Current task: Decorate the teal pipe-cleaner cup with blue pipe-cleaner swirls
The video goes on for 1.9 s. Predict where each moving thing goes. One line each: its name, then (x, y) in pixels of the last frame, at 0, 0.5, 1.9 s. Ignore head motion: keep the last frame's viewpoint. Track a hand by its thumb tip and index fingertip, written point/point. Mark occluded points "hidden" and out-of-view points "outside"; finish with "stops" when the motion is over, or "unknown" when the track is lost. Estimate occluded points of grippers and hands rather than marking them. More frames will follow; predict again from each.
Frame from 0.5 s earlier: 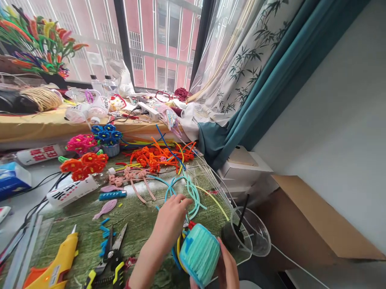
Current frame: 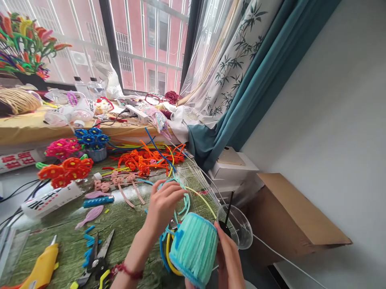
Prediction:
teal pipe-cleaner cup: (194, 248) (157, 240) (45, 269)
long teal pipe cleaner: (185, 201) outside outside
left hand: (182, 197)/(183, 195) (116, 286)/outside outside
right hand: (200, 253)/(214, 223) (157, 262)/(180, 207) outside/(68, 245)

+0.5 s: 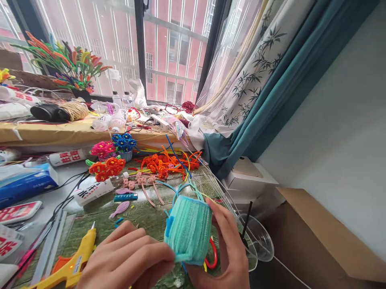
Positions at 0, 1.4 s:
teal pipe-cleaner cup: (189, 230) (105, 238)
long teal pipe cleaner: (181, 258) outside
left hand: (166, 253)/(165, 260) (83, 279)/(73, 288)
right hand: (188, 249)/(208, 204) (102, 265)/(121, 222)

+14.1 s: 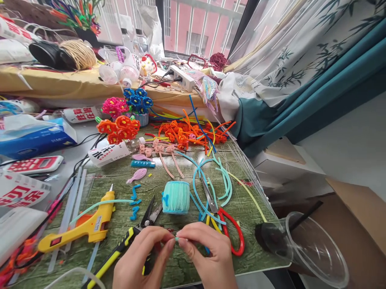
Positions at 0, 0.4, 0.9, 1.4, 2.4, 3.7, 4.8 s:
small teal pipe-cleaner piece: (177, 238) (179, 209) (175, 209) (174, 207) hidden hidden hidden
right hand: (181, 238)/(176, 241) (189, 220)/(193, 197) (184, 214)/(182, 184) (182, 212)/(178, 176) (183, 212)/(175, 180) (181, 211)/(175, 179) (175, 215)/(176, 180)

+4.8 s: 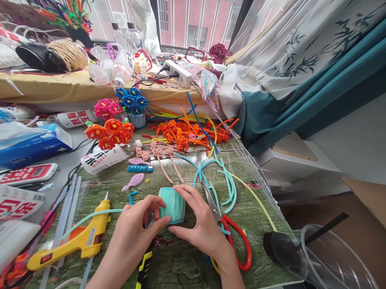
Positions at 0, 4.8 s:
teal pipe-cleaner cup: (172, 205) outside
left hand: (168, 218)/(161, 212) outside/(30, 246)

